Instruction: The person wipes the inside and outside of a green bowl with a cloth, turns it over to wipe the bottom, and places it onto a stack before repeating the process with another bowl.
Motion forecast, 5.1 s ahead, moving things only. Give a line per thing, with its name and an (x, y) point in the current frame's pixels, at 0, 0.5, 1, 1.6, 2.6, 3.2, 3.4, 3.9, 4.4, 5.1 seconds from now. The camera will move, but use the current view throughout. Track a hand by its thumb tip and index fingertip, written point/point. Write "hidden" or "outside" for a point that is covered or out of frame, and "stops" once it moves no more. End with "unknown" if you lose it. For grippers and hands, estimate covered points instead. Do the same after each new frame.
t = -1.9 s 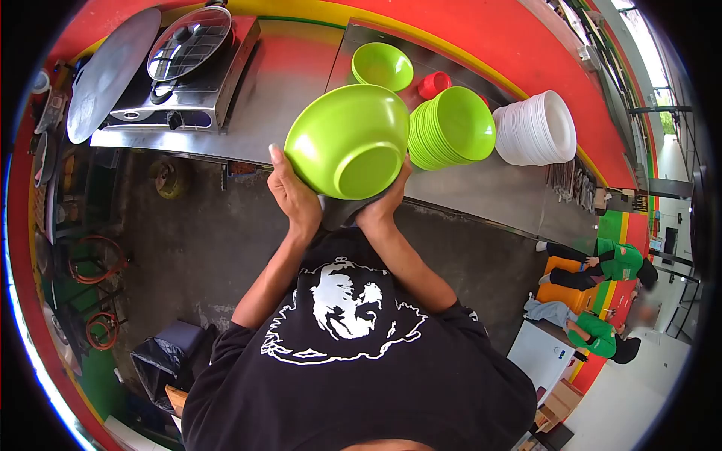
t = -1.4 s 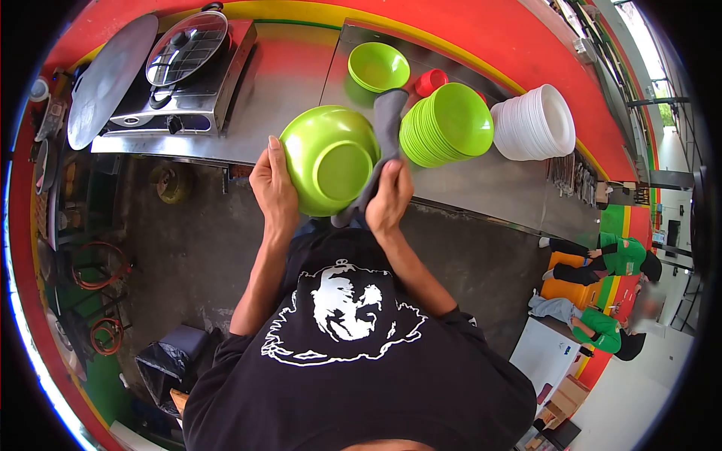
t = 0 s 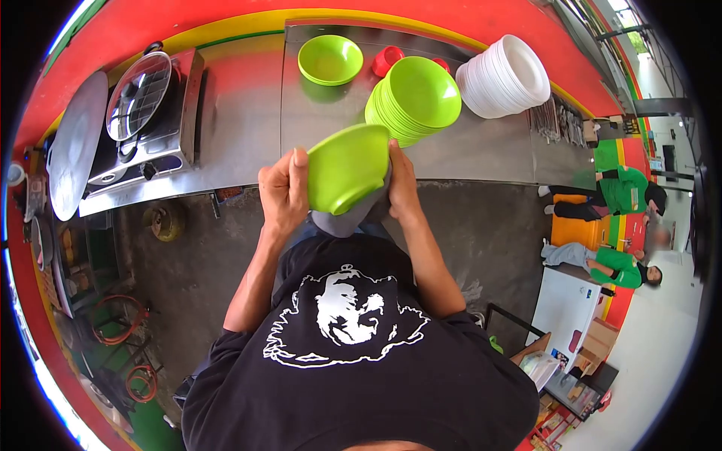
green plastic bowl: (347, 167) (422, 137) (432, 98) (426, 92) stops
green plastic bowl: (331, 60) (331, 60) (331, 60) (331, 60) (331, 60) (331, 60) (331, 60) (331, 60) (330, 58) (296, 66)
gray and pink cloth: (355, 214) (477, 137) (477, 112) (469, 99) (459, 126) (330, 121) (326, 112) (324, 106) (324, 102) (331, 87)
left hand: (303, 152)/(301, 181) (403, 128)/(391, 79) (410, 93)/(410, 52) (405, 85)/(403, 53) (359, 74)/(359, 60) (295, 83)/(297, 73) (286, 76)/(289, 72) (301, 52)/(299, 50) (309, 54)/(301, 46) (261, 62)/(270, 57)
right hand: (397, 140)/(374, 145) (475, 142)/(470, 130) (474, 102)/(475, 100) (462, 91)/(465, 89) (475, 110)/(476, 113) (349, 101)/(347, 102) (354, 88)/(350, 90) (358, 66)/(361, 63) (359, 63)/(363, 62) (333, 73)/(330, 75)

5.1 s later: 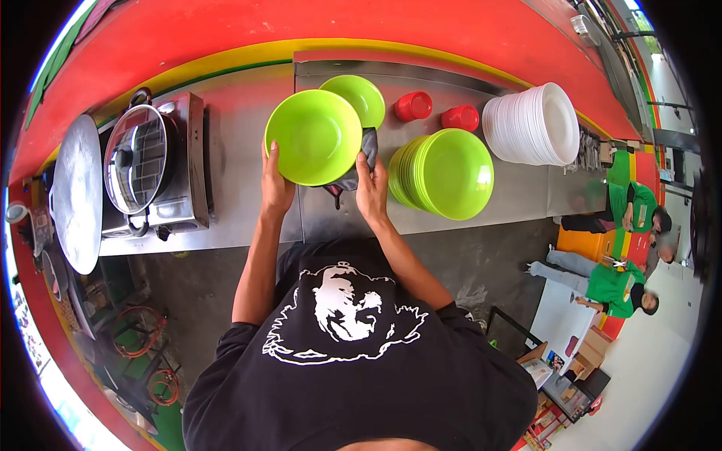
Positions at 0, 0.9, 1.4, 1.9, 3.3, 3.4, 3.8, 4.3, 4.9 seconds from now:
green plastic bowl: (314, 138) (292, 184) (312, 187) (305, 194) (311, 183) (307, 177) (289, 195) (282, 191) (296, 193)
gray and pink cloth: (355, 169) (312, 207) (323, 223) (312, 232) (320, 220) (324, 221) (311, 204) (295, 231) (305, 232)
left hand: (273, 143)/(282, 126) (252, 203)/(272, 189) (267, 207)/(289, 195) (262, 202)/(282, 193) (270, 184)/(291, 185) (262, 186)/(282, 193) (251, 188)/(272, 178) (243, 208)/(261, 196) (262, 224)/(271, 209)
right hand: (358, 155)/(353, 149) (295, 247)/(293, 208) (278, 269)/(280, 211) (286, 291)/(278, 237) (281, 287)/(281, 242) (280, 286)/(278, 244) (319, 239)/(305, 222) (318, 274)/(297, 260) (301, 284)/(287, 265)

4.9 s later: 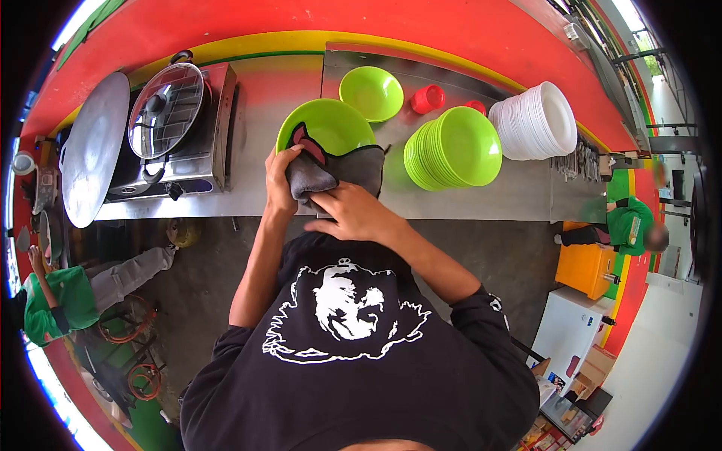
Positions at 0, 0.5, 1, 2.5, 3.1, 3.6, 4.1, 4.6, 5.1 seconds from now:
green plastic bowl: (327, 138) (349, 137) (364, 140) (370, 135) (366, 137) (369, 137) (368, 149) (350, 152) (370, 161)
gray and pink cloth: (333, 169) (339, 173) (356, 170) (353, 158) (351, 158) (349, 154) (352, 168) (376, 155) (404, 187)
left hand: (292, 157)/(302, 148) (316, 155)/(320, 143) (340, 136)/(350, 131) (337, 132)/(350, 126) (333, 134)/(345, 126) (343, 139)/(351, 124) (341, 142)/(355, 133) (333, 135)/(351, 133) (328, 122)/(346, 132)
right hand: (321, 226)/(310, 202) (346, 204)/(336, 193) (369, 199)/(357, 185) (358, 200)/(345, 174) (355, 202)/(343, 174) (344, 196)/(340, 170) (326, 224)/(337, 186) (357, 207)/(365, 173) (406, 175)/(405, 171)

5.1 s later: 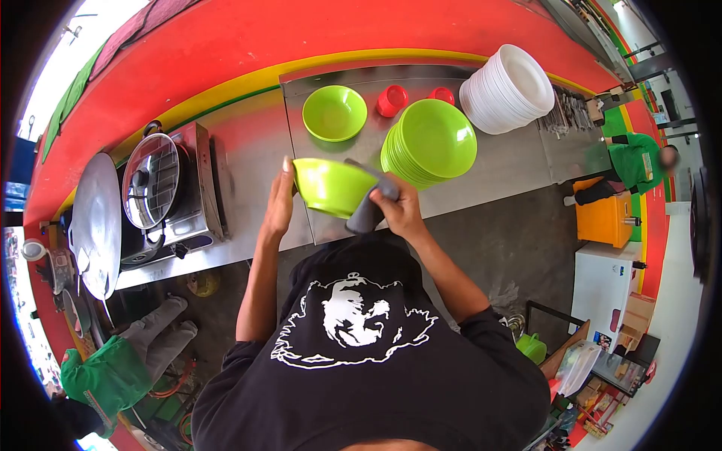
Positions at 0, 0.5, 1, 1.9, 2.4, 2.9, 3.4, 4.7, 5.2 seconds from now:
green plastic bowl: (333, 186) (319, 200) (319, 179) (328, 193) (324, 219) (333, 198) (338, 175) (339, 200) (330, 176)
gray and pink cloth: (370, 203) (345, 147) (371, 157) (361, 194) (321, 181) (370, 176) (377, 194) (352, 197) (385, 196)
left hand: (284, 162)/(308, 163) (290, 163)/(304, 193) (266, 160)/(294, 169) (292, 187)/(314, 181) (297, 164)/(324, 178) (291, 161)/(316, 174) (287, 171)/(311, 162) (292, 179)/(286, 209) (289, 180)/(284, 147)
right hand: (369, 191)/(368, 187) (341, 197)/(334, 173) (344, 217)/(351, 181) (361, 172)/(358, 161) (336, 208)/(322, 186) (368, 184)/(361, 163) (392, 149)/(375, 148) (393, 162)/(371, 152) (373, 179)/(372, 169)

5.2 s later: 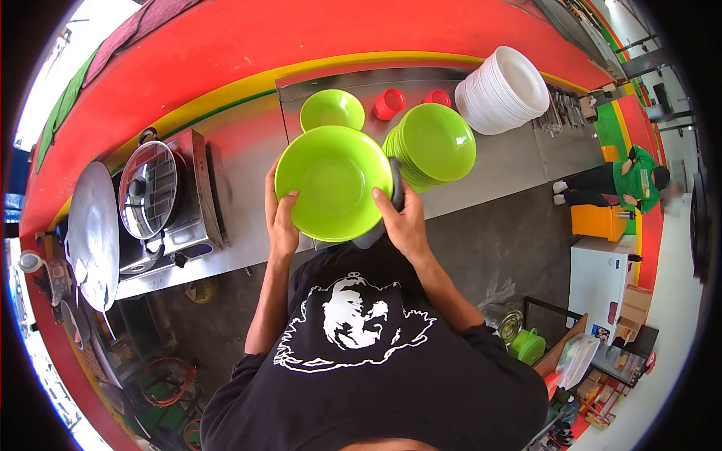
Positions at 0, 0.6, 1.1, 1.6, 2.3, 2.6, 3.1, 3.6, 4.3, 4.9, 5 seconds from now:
green plastic bowl: (334, 184) (422, 162) (445, 148) (446, 142) (440, 140) stops
gray and pink cloth: (389, 203) (441, 228) (460, 205) (473, 192) (473, 181) (467, 182) (441, 206) (356, 193) (353, 149) stops
left hand: (294, 189)/(287, 156) (394, 137)/(398, 115) (423, 123)/(420, 105) (428, 125)/(425, 103) (419, 127)/(416, 106) (417, 130)/(409, 110) (364, 151)/(363, 135) (306, 160)/(307, 148) (304, 112)/(300, 108) (308, 121)/(299, 118) (306, 128)/(297, 123)
right hand: (378, 187)/(376, 177) (470, 177)/(456, 198) (485, 163)/(471, 178) (482, 150)/(478, 172) (474, 142)/(480, 163) (477, 139)/(476, 159) (467, 181)/(454, 185) (379, 176)/(371, 174) (361, 118)/(362, 115) stops

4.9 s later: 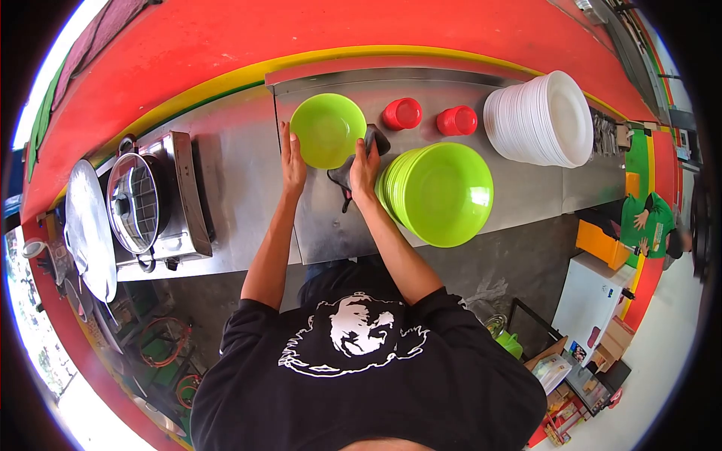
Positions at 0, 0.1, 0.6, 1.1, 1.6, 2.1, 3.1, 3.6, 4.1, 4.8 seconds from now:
green plastic bowl: (328, 131) (327, 135) (318, 162) (304, 197) (285, 235) (295, 255) (281, 267) (303, 249) (285, 224) (281, 224)
gray and pink cloth: (351, 171) (350, 174) (348, 194) (343, 234) (344, 266) (312, 256) (315, 253) (293, 252) (287, 246) (277, 249)
left hand: (299, 136)/(291, 124) (296, 144)/(288, 131) (287, 179)/(278, 162) (269, 224)/(267, 197) (229, 242)/(259, 218) (249, 260)/(277, 245) (251, 264)/(265, 242) (249, 246)/(265, 230) (253, 262)/(256, 220) (245, 260)/(254, 219)
right hand: (361, 138)/(360, 129) (359, 143)/(362, 131) (356, 167)/(353, 159) (359, 217)/(351, 203) (326, 303)/(326, 278) (269, 301)/(294, 252) (306, 303)/(299, 273) (289, 295)/(269, 272) (288, 287)/(270, 270) (279, 287)/(259, 267)

